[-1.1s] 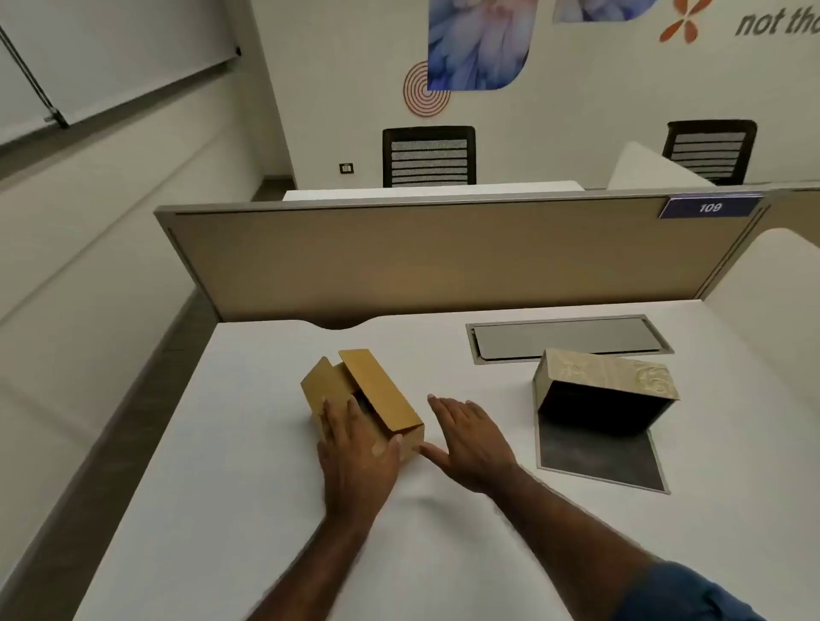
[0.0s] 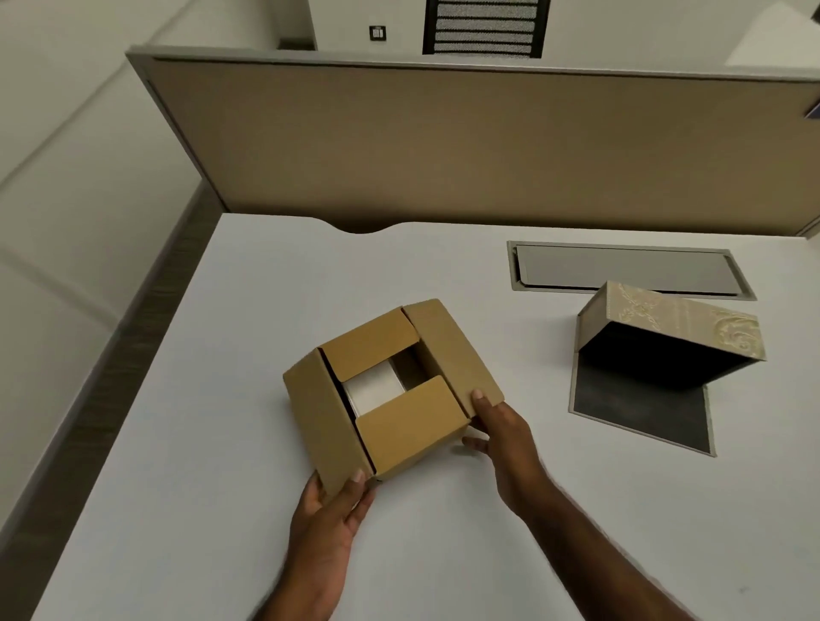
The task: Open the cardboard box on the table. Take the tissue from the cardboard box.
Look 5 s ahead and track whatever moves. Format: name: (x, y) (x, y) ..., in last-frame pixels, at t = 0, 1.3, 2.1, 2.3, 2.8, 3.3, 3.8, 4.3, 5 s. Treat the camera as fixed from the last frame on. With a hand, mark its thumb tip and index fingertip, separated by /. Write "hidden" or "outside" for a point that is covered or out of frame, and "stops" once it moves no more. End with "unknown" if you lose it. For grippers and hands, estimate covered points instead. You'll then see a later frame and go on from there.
brown cardboard box: (391, 391) (398, 400) (408, 401) (409, 402) (410, 403) (406, 409) (403, 413) (383, 415) (358, 399)
stack of white tissues: (375, 388) (375, 388) (384, 407) (384, 407) (385, 408) (382, 411) (377, 413) (409, 395) (712, 498)
left hand: (359, 480)/(345, 456) (323, 324)/(310, 313) (333, 372)/(302, 336) (331, 374)/(305, 340) (330, 375)/(304, 341) (331, 373)/(305, 339) (313, 375)/(302, 355) (307, 347)/(299, 335) (585, 339)/(568, 368)
right hand: (481, 394)/(472, 393) (444, 539)/(449, 496) (357, 396)/(401, 382) (358, 397)/(395, 390) (361, 388)/(394, 393) (363, 395)/(388, 399) (357, 396)/(379, 392) (404, 365)/(392, 379) (687, 449)/(670, 467)

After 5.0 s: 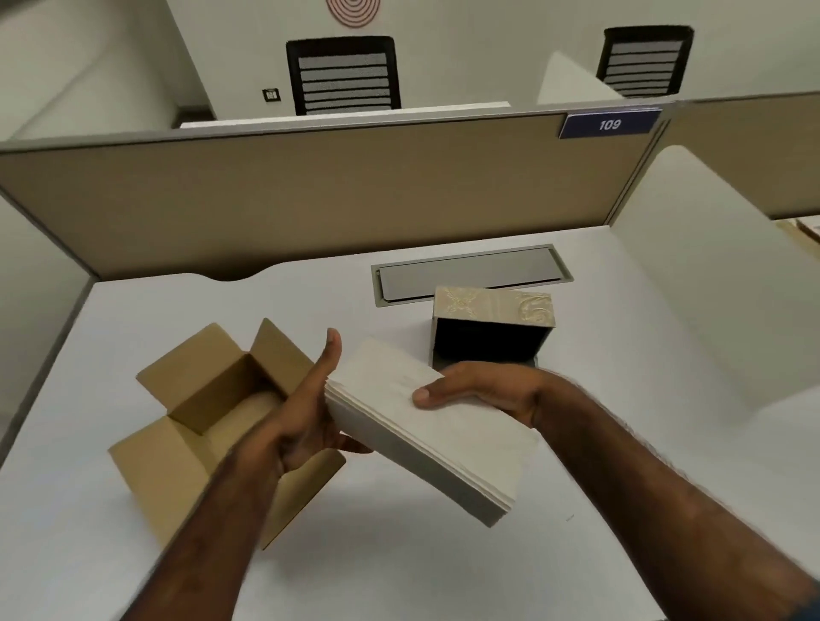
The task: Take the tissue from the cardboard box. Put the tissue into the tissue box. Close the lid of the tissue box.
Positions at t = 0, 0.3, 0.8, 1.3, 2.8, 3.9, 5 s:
stack of white tissues: (429, 430) (510, 422) (525, 383) (507, 358) (503, 361) hidden hidden
beige patterned tissue box: (492, 327) (492, 327) (492, 327) (492, 327) (492, 327) (489, 363) (494, 356)
left hand: (336, 334)/(370, 362) (427, 337)/(451, 365) (473, 357)/(471, 363) (466, 343)/(464, 342) (437, 305)/(429, 298) (440, 378)/(437, 365) (476, 370)/(457, 338)
right hand: (420, 400)/(420, 418) (496, 395)/(492, 415) (560, 350)/(535, 374) (551, 347)/(540, 353) (543, 334)/(575, 293) (543, 399)/(550, 360) (536, 366)/(543, 340)

